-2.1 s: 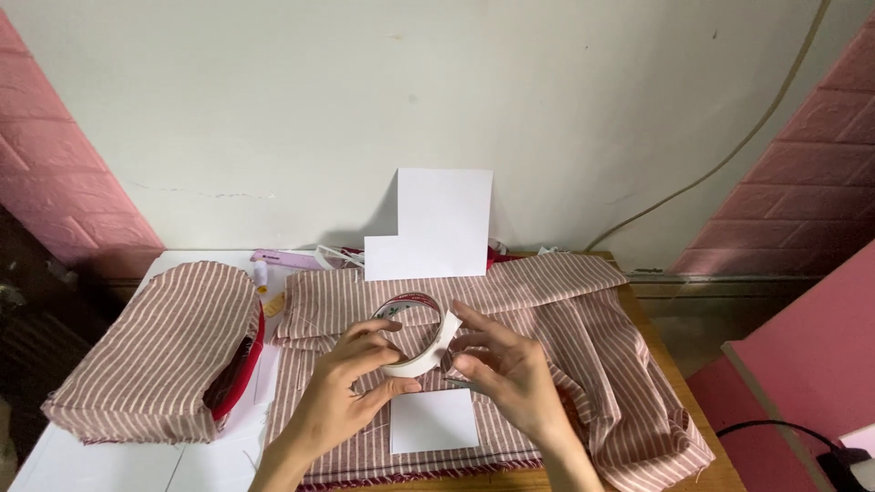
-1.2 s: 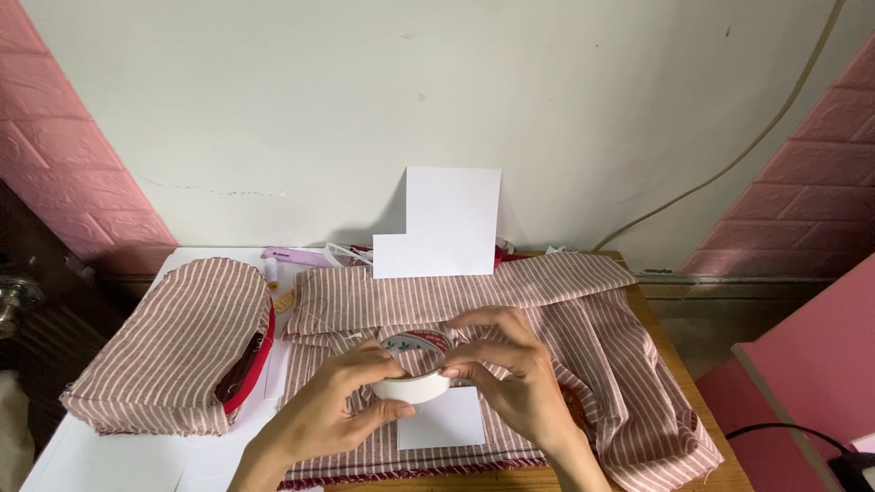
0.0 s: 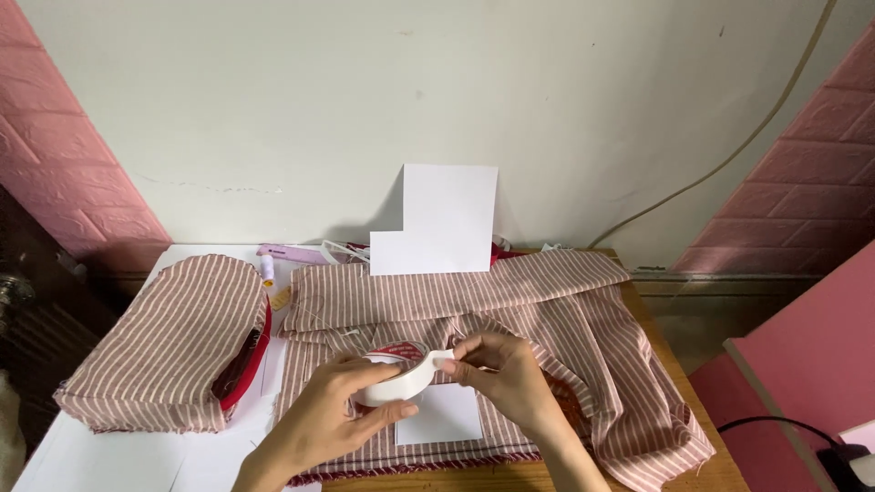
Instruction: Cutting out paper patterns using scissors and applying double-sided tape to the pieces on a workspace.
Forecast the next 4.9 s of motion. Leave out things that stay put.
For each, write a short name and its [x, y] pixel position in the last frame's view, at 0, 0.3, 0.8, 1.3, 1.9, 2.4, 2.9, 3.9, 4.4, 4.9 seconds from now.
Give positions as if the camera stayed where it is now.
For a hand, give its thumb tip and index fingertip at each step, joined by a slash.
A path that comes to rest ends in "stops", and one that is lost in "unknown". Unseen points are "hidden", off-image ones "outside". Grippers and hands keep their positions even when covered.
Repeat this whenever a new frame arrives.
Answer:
roll of white double-sided tape: [394, 373] [364, 367] [370, 391] [370, 345] [385, 348] [395, 383] [324, 365] [313, 390] stops
short white strip of tape with backing: hidden hidden hidden hidden hidden hidden [493, 337] [449, 380] [438, 394] [441, 394]
left hand: [410, 418]/[410, 376] [397, 384]/[390, 382] [384, 391]/[376, 420] [403, 388]/[397, 384] [414, 399]/[413, 389] [432, 436]/[424, 419] [337, 419]/[342, 400] [413, 400]/[411, 387] [410, 400]/[417, 408] [415, 400]/[394, 370]
right hand: [446, 370]/[446, 360] [461, 376]/[467, 375] [469, 396]/[475, 408] [492, 367]/[509, 341] [439, 393]/[431, 389] [472, 425]/[439, 425] [535, 345]/[523, 306] [518, 365]/[514, 339] [473, 392]/[473, 392] [478, 394]/[479, 370]

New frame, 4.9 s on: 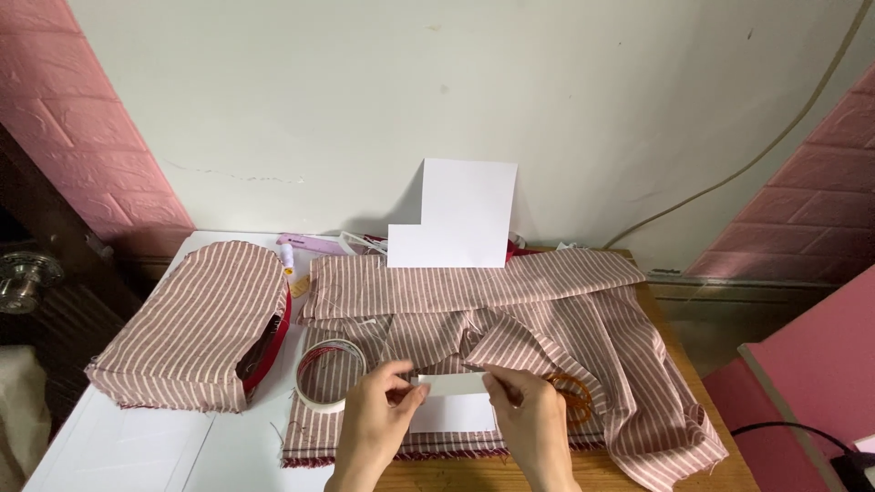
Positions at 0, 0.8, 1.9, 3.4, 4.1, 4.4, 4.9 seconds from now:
small white paper card: [451, 406] [451, 406] [451, 404] [474, 302] [474, 264] [468, 262] [462, 265]
short white strip of tape with backing: [453, 384] [451, 393] [449, 401] [471, 304] hidden hidden hidden
left hand: [427, 390]/[407, 360] [422, 391]/[410, 396] [416, 396]/[400, 393] [440, 327]/[435, 311] [441, 311]/[440, 294] stops
right hand: [490, 386]/[491, 362] [482, 386]/[485, 393] [478, 397]/[498, 397] [507, 298]/[506, 283] [451, 305]/[458, 285] stops

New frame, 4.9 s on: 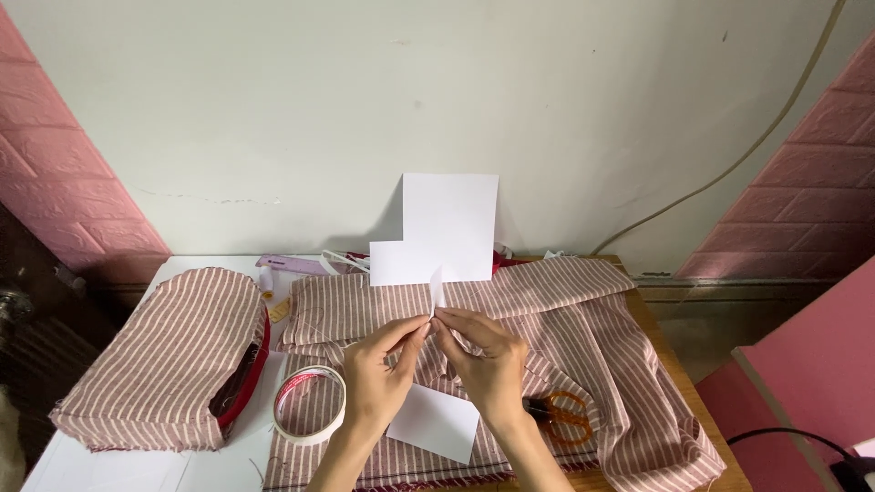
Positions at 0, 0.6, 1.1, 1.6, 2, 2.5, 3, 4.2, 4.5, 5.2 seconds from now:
small white paper card: [436, 291] [438, 296] [368, 276] [359, 272] [355, 303] [418, 326] [426, 339] stops
small white paper card: [433, 422] [433, 422] [433, 422] [432, 423] [436, 441] [429, 342] stops
left hand: [425, 337]/[425, 318] [425, 336]/[425, 320] [334, 301]/[330, 295] [338, 305]/[318, 288] [330, 297]/[323, 286] [391, 323]/[388, 292] [399, 331]/[396, 292] [402, 332]/[398, 296] stops
right hand: [435, 331]/[439, 312] [440, 325]/[441, 315] [533, 296]/[526, 301] [422, 436]/[429, 400] [431, 427]/[434, 408] [450, 327]/[443, 323] [449, 326]/[451, 321] stops

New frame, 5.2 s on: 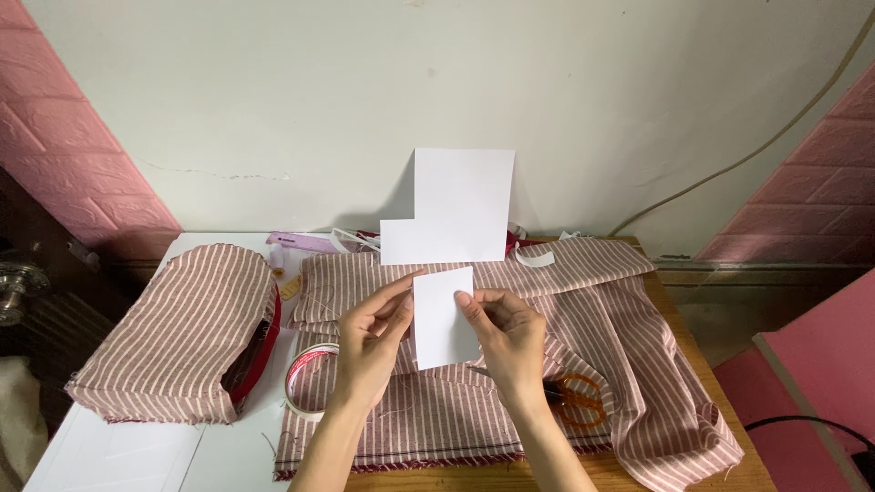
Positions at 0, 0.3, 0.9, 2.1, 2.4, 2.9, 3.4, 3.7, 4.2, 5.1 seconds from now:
small white paper card: [443, 317] [444, 317] [443, 319] [432, 329] [429, 330] [429, 330] [427, 315] [422, 309] [432, 309] [416, 298]
small white paper card: [446, 317] [446, 317] [445, 319] [432, 329] [429, 330] [429, 330] [427, 315] [422, 309] [432, 309] [416, 298]
left hand: [414, 307]/[413, 279] [417, 309]/[414, 278] [418, 312]/[416, 281] [427, 308]/[428, 281] [422, 304]/[424, 280] [421, 304]/[422, 278] [412, 300]/[407, 276] [407, 297]/[410, 295] [416, 300]/[415, 308] [418, 305]/[416, 288]
right hand: [464, 304]/[466, 300] [463, 303]/[465, 299] [461, 305]/[465, 299] [444, 314]/[450, 306] [441, 314]/[449, 307] [445, 313]/[454, 307] [449, 314]/[441, 318] [451, 319]/[452, 288] [462, 307]/[456, 317] [451, 321]/[448, 310]

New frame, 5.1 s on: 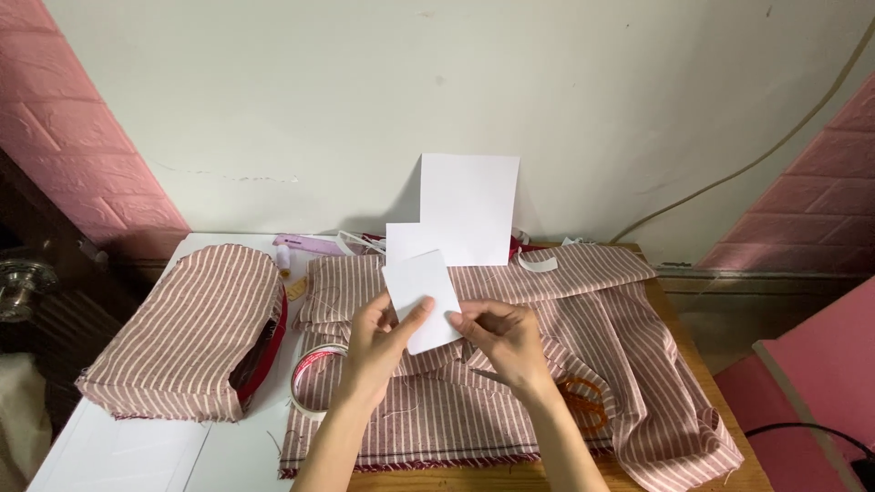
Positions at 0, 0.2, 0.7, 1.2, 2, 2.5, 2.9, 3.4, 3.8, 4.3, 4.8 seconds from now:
orange-handled scissors: [556, 394] [556, 394] [558, 396] [616, 333] [505, 314] [501, 299] [520, 306] [523, 313] [474, 326] stops
small white paper card: [422, 301] [421, 302] [430, 300] [437, 294] [436, 308] [408, 283] [419, 295] [440, 300] [400, 273] stops
small white paper card: [422, 301] [421, 302] [430, 300] [437, 294] [436, 308] [408, 283] [419, 295] [440, 300] [400, 273] stops
left hand: [426, 307]/[423, 291] [420, 299]/[428, 299] [420, 300]/[394, 279] [430, 299]/[415, 249] [403, 295]/[446, 313] [414, 297]/[411, 312] [430, 317]/[429, 292] [420, 304]/[422, 286] [392, 288]/[385, 270] [396, 290]/[391, 273] [400, 294]/[390, 266]
right hand: [457, 324]/[454, 313] [457, 328]/[452, 321] [594, 420]/[579, 404] [597, 368]/[586, 347] [480, 297]/[473, 294] [465, 311]/[461, 314] [491, 302]/[470, 315] [475, 312]/[476, 315] [479, 344]/[451, 365] [473, 349]/[458, 378] [475, 350]/[457, 379]

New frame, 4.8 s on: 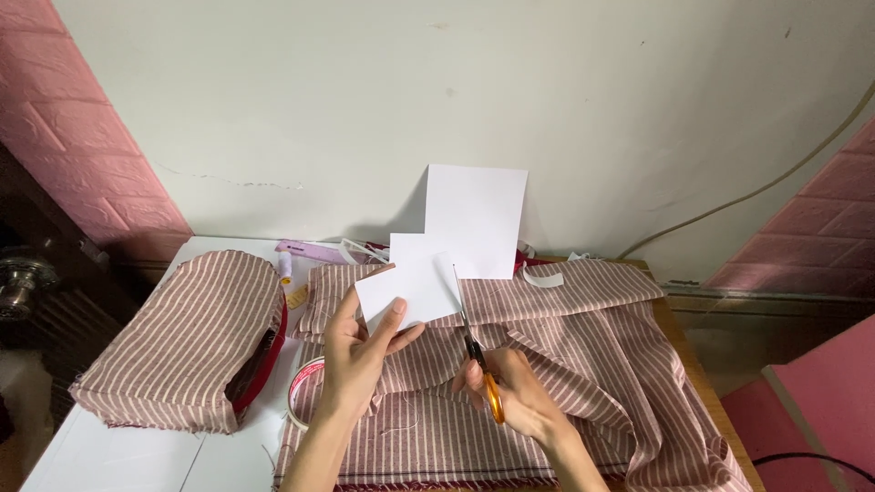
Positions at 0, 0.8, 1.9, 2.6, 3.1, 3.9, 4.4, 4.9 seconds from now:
roll of white double-sided tape: [321, 394] [321, 394] [321, 394] [321, 394] [321, 394] [321, 394] [326, 394] [303, 405]
orange-handled scissors: [473, 348] [471, 347] [526, 332] [487, 451] stops
small white paper card: [407, 292] [403, 292] [362, 283] [332, 274] [345, 276] [445, 337] [468, 361] [473, 328]
small white paper card: [407, 292] [403, 292] [362, 283] [332, 274] [345, 276] [445, 337] [468, 361] [473, 328]
left hand: [402, 310]/[393, 280] [400, 309]/[393, 286] [349, 292]/[338, 280] [322, 282]/[304, 274] [334, 286]/[321, 277] [438, 355]/[426, 316] [346, 438]/[336, 406] [298, 450]/[291, 447]
right hand: [478, 371]/[457, 398] [461, 366]/[463, 392] [502, 364]/[508, 348] [463, 348]/[470, 343] [461, 386]/[455, 389] [500, 275]/[495, 277] [478, 338]/[475, 333] [489, 312]/[485, 298]

